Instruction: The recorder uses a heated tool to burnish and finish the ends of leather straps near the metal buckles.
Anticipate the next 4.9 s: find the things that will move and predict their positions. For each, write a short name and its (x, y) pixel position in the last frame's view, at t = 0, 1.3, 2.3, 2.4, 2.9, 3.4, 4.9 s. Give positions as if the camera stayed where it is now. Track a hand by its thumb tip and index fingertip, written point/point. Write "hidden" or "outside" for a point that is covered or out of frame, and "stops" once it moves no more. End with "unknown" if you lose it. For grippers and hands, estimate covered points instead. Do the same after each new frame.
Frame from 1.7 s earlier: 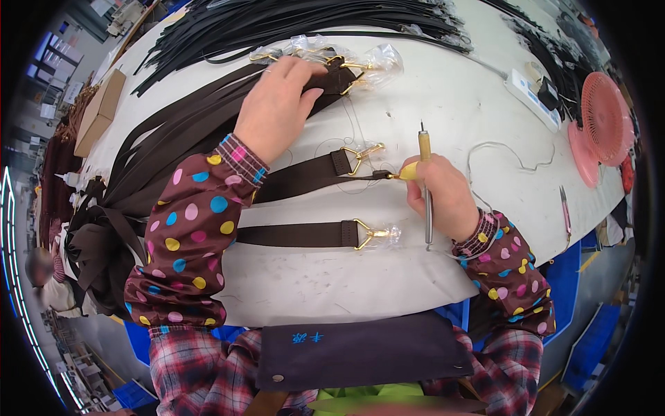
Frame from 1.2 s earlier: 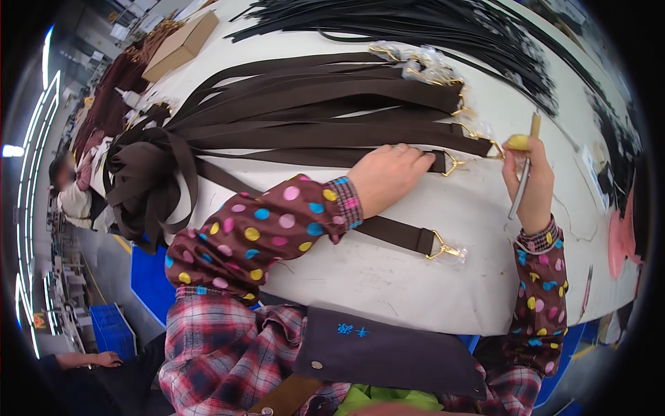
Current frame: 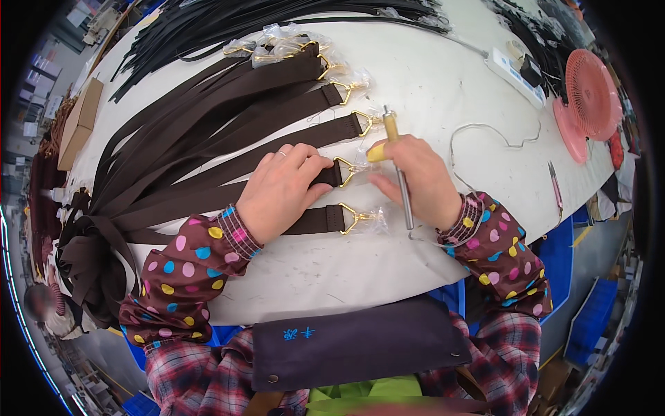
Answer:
heated pen tool with cord: (399, 170) (398, 195) (383, 154) (383, 154) (388, 151) (381, 153) (377, 146)
brown strap with gold clasp: (229, 194) (226, 205) stops
left hand: (317, 185)/(323, 163) (321, 185)/(313, 180) (320, 183)/(313, 177) (320, 183)/(313, 177) (318, 183)/(311, 175) (318, 192)/(316, 181) unknown
right hand: (377, 175)/(379, 151) (360, 191)/(360, 177) (339, 172)/(357, 165) (339, 172)/(357, 165) (342, 170)/(357, 162) (338, 173)/(352, 163) (335, 158)/(351, 151)

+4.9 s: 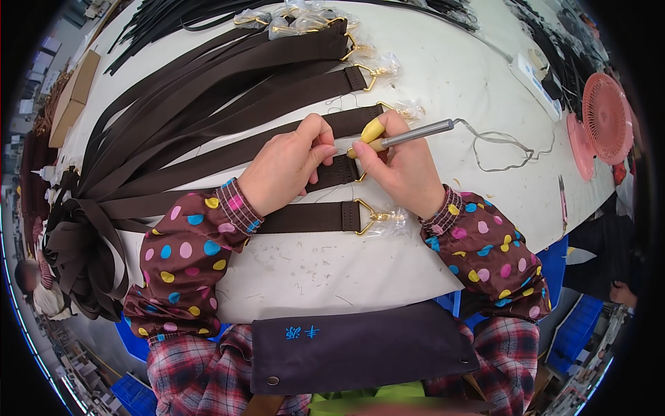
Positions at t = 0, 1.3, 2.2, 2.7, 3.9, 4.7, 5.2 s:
heated pen tool with cord: (400, 138) (416, 165) (431, 204) (368, 134) (409, 136) (400, 140) (398, 142)
brown strap with gold clasp: (231, 193) (239, 187) (228, 170) (288, 170) (237, 184) stops
right hand: (354, 146)/(371, 141) (369, 147)/(378, 134) (399, 203)/(401, 189) (347, 142)/(344, 130) (364, 142)/(378, 136) (355, 150)/(370, 140) (352, 151)/(369, 142)

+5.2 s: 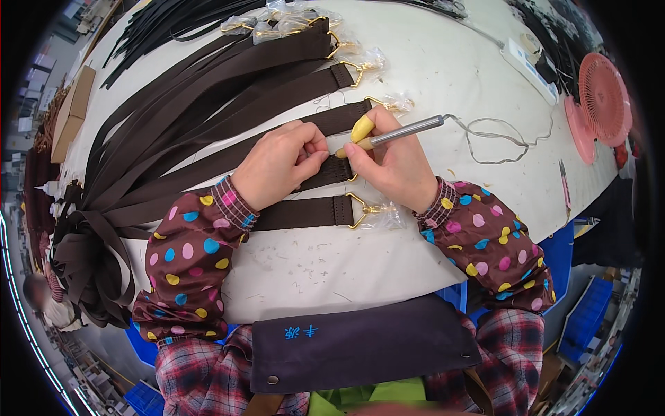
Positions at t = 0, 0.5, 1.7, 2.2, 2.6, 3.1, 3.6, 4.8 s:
heated pen tool with cord: (390, 136) (388, 136) (426, 147) (397, 170) (405, 165) (408, 161) (414, 144) (400, 147)
left hand: (324, 156)/(317, 153) (324, 155)/(317, 152) (316, 132)/(311, 136) (315, 186)/(313, 171) (303, 172)/(303, 146) (318, 180)/(317, 160) (327, 182)/(320, 170) (327, 172)/(319, 167)
right hand: (344, 149)/(360, 139) (344, 150)/(360, 138) (381, 128)/(379, 118) (370, 168)/(368, 153) (382, 162)/(382, 148) (391, 159)/(385, 140) (363, 157)/(364, 146) (352, 160)/(369, 151)

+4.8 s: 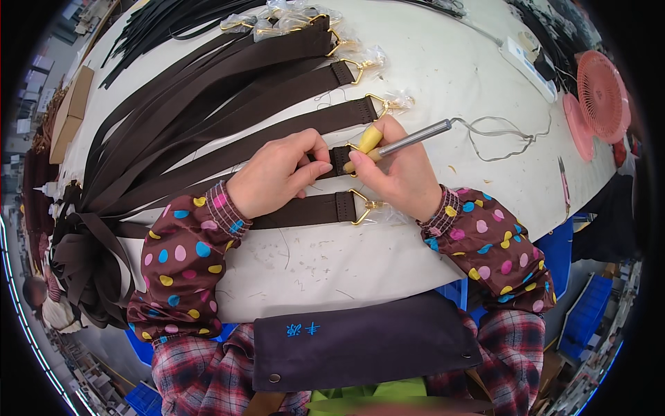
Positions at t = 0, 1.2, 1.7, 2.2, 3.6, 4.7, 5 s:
heated pen tool with cord: (399, 145) (401, 143) (401, 133) (394, 132) (400, 131) (400, 164) (411, 201)
brown strap with gold clasp: (226, 187) (237, 187) (234, 186) (233, 186) (235, 183) (231, 184) (261, 204)
left hand: (327, 170)/(319, 165) (338, 166)/(334, 158) (330, 145)/(323, 142) unknown
right hand: (351, 158)/(368, 148) (353, 157)/(372, 147) (353, 141)/(372, 135) (348, 143)/(367, 136) (355, 138)/(372, 133) (377, 156)/(376, 142) (386, 198)/(388, 187)

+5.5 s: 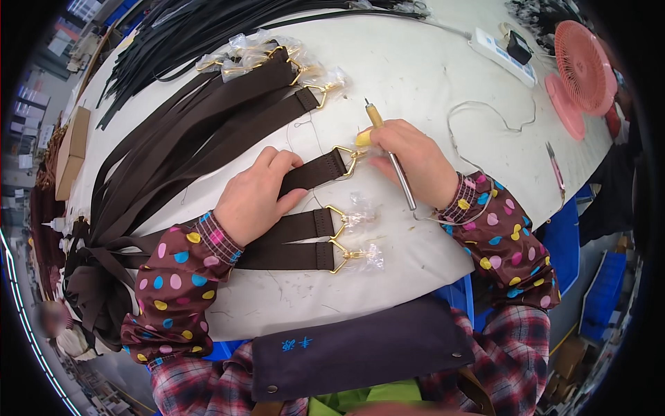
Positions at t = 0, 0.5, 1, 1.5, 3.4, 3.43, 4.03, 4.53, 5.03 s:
heated pen tool with cord: (392, 156) (390, 158) (394, 157) (395, 156) (389, 141) stops
brown strap with gold clasp: (229, 208) (250, 201) (244, 205) (237, 202) stops
left hand: (304, 192)/(296, 168) (343, 178)/(335, 169) (305, 161)/(301, 166) (319, 185)/(317, 162) (328, 179)/(321, 174) (328, 179)/(321, 173) (324, 189)/(318, 178) (325, 177)/(316, 170) (323, 167)/(313, 163)
right hand: (374, 160)/(370, 139) (373, 160)/(369, 142) (376, 158)/(373, 142) (379, 156)/(370, 137) (347, 165)/(360, 153) stops

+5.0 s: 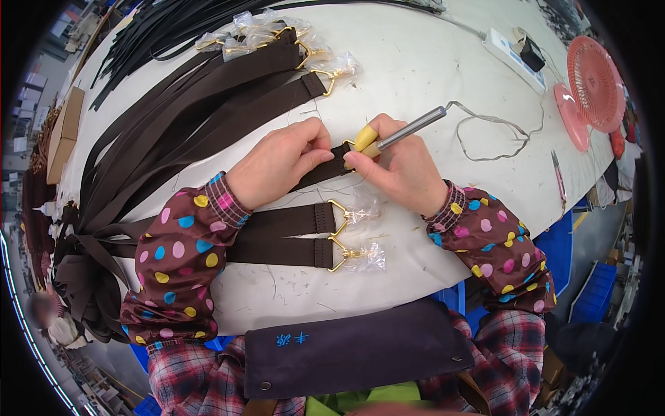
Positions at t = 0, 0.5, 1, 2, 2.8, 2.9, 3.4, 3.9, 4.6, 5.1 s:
heated pen tool with cord: (398, 135) (394, 120) (391, 121) (391, 120) (392, 117) (392, 117) (388, 120) (389, 119) (393, 161) (414, 148)
brown strap with gold clasp: (237, 198) (238, 197) (238, 197) (237, 196) (246, 197) (247, 197) (246, 196) (245, 196) (219, 186) (233, 183)
left hand: (328, 156)/(317, 152) (327, 140)/(314, 140) (327, 140)/(314, 140) (323, 135)/(315, 135) (322, 141)/(325, 128) (323, 146)/(321, 138) (323, 148)/(316, 142) (320, 145)/(312, 138) (295, 180)/(293, 169) (329, 179)/(325, 164)
right hand: (350, 157)/(366, 146) (348, 138)/(365, 129) (343, 140)/(366, 129) (348, 137)/(364, 128) (344, 134)/(364, 128) (343, 135)/(364, 128) (341, 138)/(363, 129) (341, 138)/(363, 128) (369, 156)/(369, 141) (363, 161)/(365, 151)

